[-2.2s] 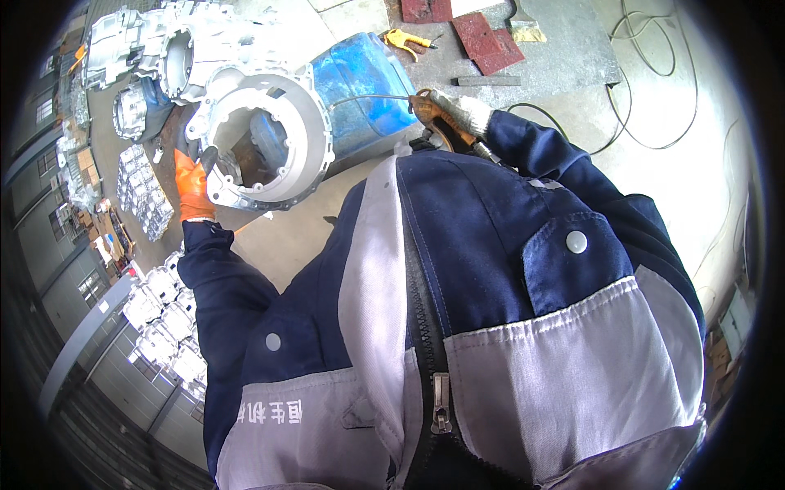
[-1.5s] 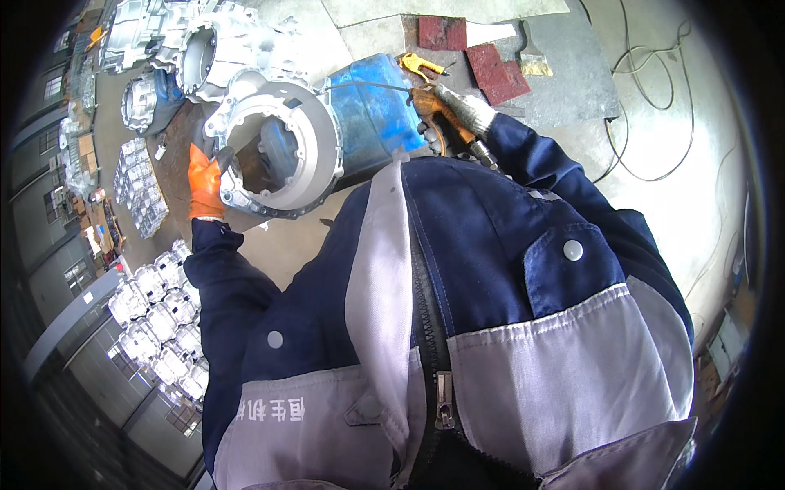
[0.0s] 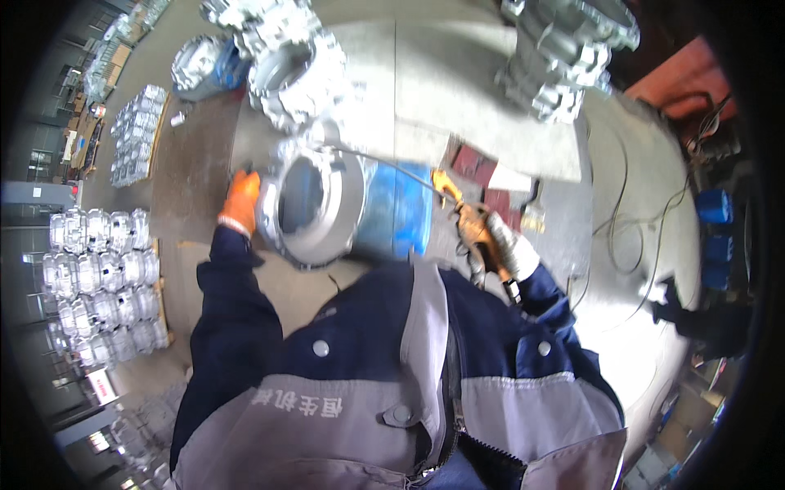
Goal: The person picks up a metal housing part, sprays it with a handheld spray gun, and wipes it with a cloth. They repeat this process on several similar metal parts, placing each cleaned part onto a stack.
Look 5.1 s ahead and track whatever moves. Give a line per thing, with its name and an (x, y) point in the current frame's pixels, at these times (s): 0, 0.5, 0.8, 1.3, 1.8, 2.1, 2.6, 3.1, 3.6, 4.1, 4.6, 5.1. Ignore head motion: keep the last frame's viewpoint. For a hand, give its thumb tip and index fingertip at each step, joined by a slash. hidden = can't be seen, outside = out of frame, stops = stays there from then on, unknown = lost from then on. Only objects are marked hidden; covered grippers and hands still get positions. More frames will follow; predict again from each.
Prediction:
silver metal housing: (309, 200) (329, 198) (337, 202) (310, 302) (325, 392) (345, 415) (491, 445) (576, 488) outside outside hidden hidden
orange spray gun with long nozzle: (476, 230) (483, 213) (490, 199) (462, 181) (357, 206) (311, 240) (317, 341) (356, 389) (403, 397) (443, 411) (445, 368) (514, 244)
left hand: (254, 185)/(257, 175) (275, 193)/(279, 182) (299, 203)/(304, 192) (299, 305)/(293, 302) (306, 403)/(315, 405) (329, 432)/(337, 430) (498, 462)/(498, 457) outside outside outside outside (269, 428)/(219, 388)
right hand: (499, 221)/(468, 227) (486, 200)/(467, 206) (487, 185)/(479, 196) (459, 162)/(451, 190) (342, 217)/(350, 223) (295, 249)/(304, 253) (300, 352)/(318, 352) (341, 402)/(357, 400) (391, 408)/(400, 399) (421, 423)/(437, 413) (429, 369)/(429, 373) (518, 235)/(495, 236)

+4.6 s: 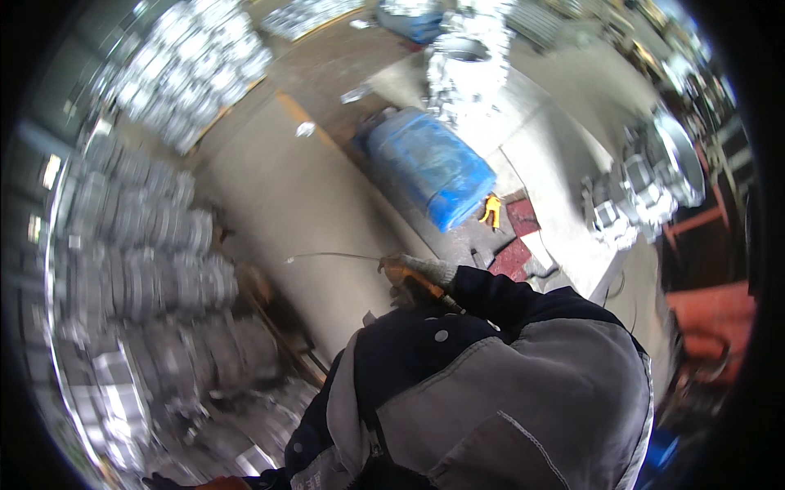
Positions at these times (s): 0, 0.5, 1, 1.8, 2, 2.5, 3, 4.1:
silver metal housing with flared rim: (666, 162) (666, 162) (666, 162) (663, 153) (650, 136) (475, 108) (430, 142) (429, 140)
orange spray gun with long nozzle: (406, 276) (520, 247) (513, 322) (456, 334) (467, 328) (508, 289) (528, 268) (487, 271)
left hand: outside (362, 68)/(355, 48) (632, 143)/(653, 109) (651, 165)/(655, 157) (634, 108)/(635, 104) (470, 100)/(469, 87) (439, 184)/(438, 178) (411, 187)/(407, 176)
right hand: (397, 259)/(389, 271) (528, 241)/(511, 233) (517, 322)/(511, 311) (456, 336)/(453, 325) (469, 326)/(468, 320) (519, 294)/(508, 281) (536, 266)/(532, 253) (502, 267)/(487, 259)

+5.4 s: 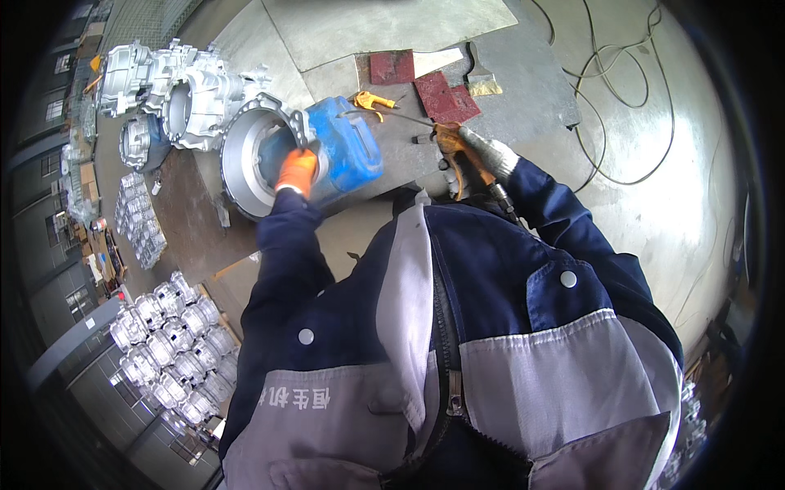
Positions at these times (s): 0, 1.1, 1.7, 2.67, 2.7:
silver metal housing with flared rim: (270, 159) (282, 172) stops
orange spray gun with long nozzle: (456, 146) (436, 155) (429, 152) stops
left hand: (307, 157)/(306, 155) (306, 232)/(292, 213) (320, 223)/(303, 211) stops
right hand: (459, 134)/(444, 142) (441, 132)/(423, 142) (437, 135)/(419, 143) (431, 137)/(416, 145) (430, 138)/(415, 145)

